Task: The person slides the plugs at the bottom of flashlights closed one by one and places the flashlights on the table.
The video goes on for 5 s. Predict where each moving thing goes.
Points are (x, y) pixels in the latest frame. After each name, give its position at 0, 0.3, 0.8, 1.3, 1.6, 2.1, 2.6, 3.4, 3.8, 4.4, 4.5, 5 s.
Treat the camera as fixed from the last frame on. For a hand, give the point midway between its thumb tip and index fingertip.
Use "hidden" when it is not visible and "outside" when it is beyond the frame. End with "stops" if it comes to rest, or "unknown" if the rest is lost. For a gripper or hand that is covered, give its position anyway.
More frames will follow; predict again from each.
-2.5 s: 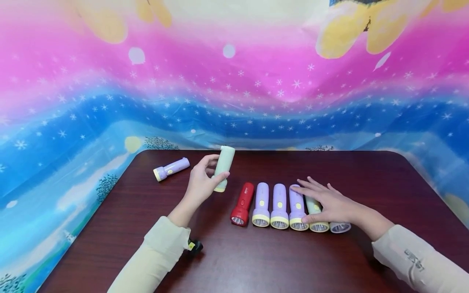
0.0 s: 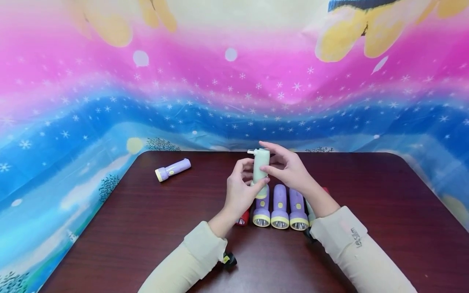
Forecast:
right hand: (263, 155) (261, 157) (263, 159) (264, 161) (265, 161) stops

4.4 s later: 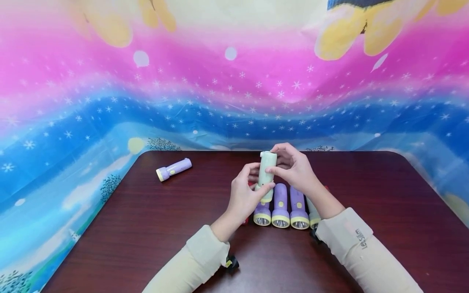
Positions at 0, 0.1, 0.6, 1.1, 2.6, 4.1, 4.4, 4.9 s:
pale green flashlight: (267, 176) (267, 175) (265, 174) (258, 174) (226, 186) (230, 197) stops
left hand: (271, 174) (271, 175) (269, 174) (261, 173) (227, 184) (233, 194) stops
right hand: (272, 161) (272, 161) (269, 160) (275, 155) (304, 194) (298, 203) unknown

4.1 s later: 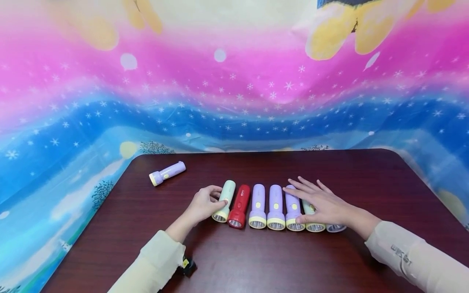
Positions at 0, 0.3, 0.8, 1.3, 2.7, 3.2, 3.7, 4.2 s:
left hand: (227, 197) (225, 198) (224, 200) (215, 193) (165, 166) (167, 168) (171, 172) (173, 175)

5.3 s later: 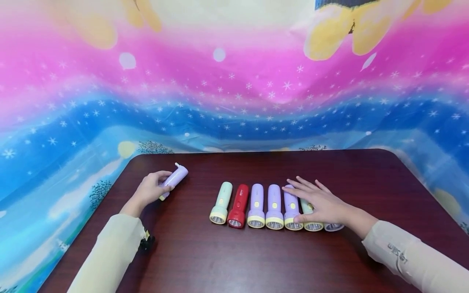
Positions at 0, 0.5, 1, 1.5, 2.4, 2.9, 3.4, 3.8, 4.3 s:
purple flashlight with yellow rim: (173, 181) (176, 180) (184, 178) (193, 177) (210, 174) (221, 173) (230, 170) (237, 170) (245, 168)
left hand: (173, 181) (176, 179) (184, 177) (194, 176) (211, 173) (223, 171) (232, 170) (239, 169) (247, 168)

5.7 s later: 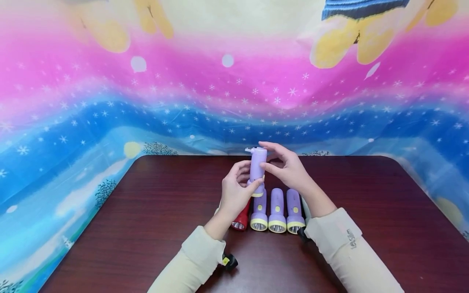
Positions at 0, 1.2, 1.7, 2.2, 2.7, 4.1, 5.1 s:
purple flashlight with yellow rim: (257, 171) (261, 177) (264, 182) (265, 182) (264, 181) (249, 185) (226, 183)
left hand: (261, 170) (266, 177) (269, 181) (269, 181) (267, 180) (252, 189) (225, 195)
right hand: (263, 154) (263, 162) (268, 166) (269, 166) (269, 166) (255, 171) (231, 170)

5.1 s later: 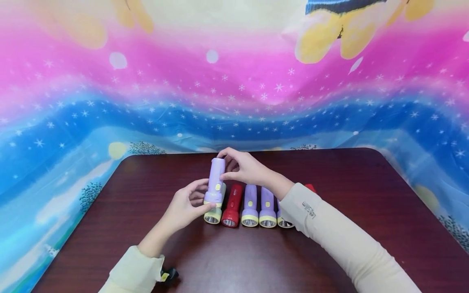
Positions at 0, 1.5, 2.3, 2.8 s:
purple flashlight with yellow rim: (215, 181) (201, 196) stops
left hand: (214, 193) (197, 204) stops
right hand: (220, 168) (211, 186) (212, 189) (213, 184)

